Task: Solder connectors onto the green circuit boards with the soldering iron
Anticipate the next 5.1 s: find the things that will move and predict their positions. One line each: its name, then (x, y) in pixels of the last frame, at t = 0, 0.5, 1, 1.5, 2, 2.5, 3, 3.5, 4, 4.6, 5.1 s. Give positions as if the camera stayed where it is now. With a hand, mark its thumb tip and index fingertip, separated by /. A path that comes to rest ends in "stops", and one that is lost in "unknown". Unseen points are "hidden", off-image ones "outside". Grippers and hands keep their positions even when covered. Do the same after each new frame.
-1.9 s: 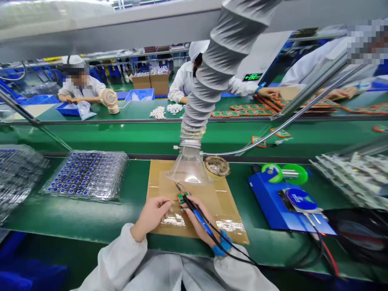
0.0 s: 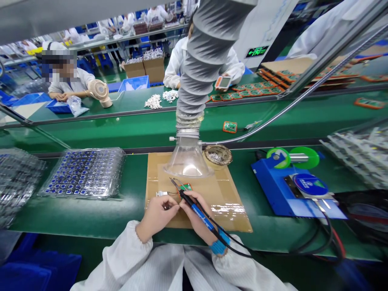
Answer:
blue and black soldering iron: (200, 213) (211, 211) (222, 217) (205, 210) (224, 214) (217, 219) (217, 218) (216, 218) (217, 219) (223, 218) (235, 211)
small silver component with wire leads: (162, 194) (168, 199) (168, 193) (167, 200) (169, 192) (171, 193) (171, 192) (171, 192) (171, 193) (171, 192) (173, 196)
left hand: (180, 205)/(177, 210) (177, 199)/(177, 204) (177, 196)/(176, 199) (181, 203)/(180, 206) (174, 194)/(174, 199) (175, 195)/(175, 200) (175, 195)/(175, 199) (175, 194)/(175, 199) (175, 194)/(175, 200) (175, 195)/(176, 200) (174, 198)/(175, 200)
right hand: (182, 202)/(184, 194) (192, 198)/(197, 188) (206, 206)/(206, 200) (186, 202)/(190, 190) (207, 205)/(206, 199) (201, 210)/(201, 206) (201, 208)/(200, 205) (201, 208)/(200, 205) (201, 209)/(200, 206) (205, 208)/(204, 206) (220, 199)/(219, 198)

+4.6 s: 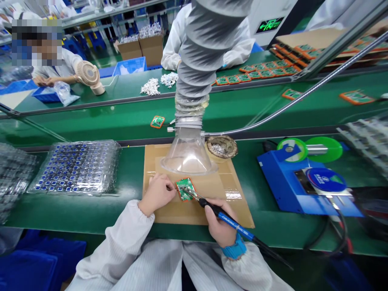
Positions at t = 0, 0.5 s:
blue and black soldering iron: (224, 217) (238, 209)
right hand: (205, 205)/(204, 202) (222, 196)/(221, 194)

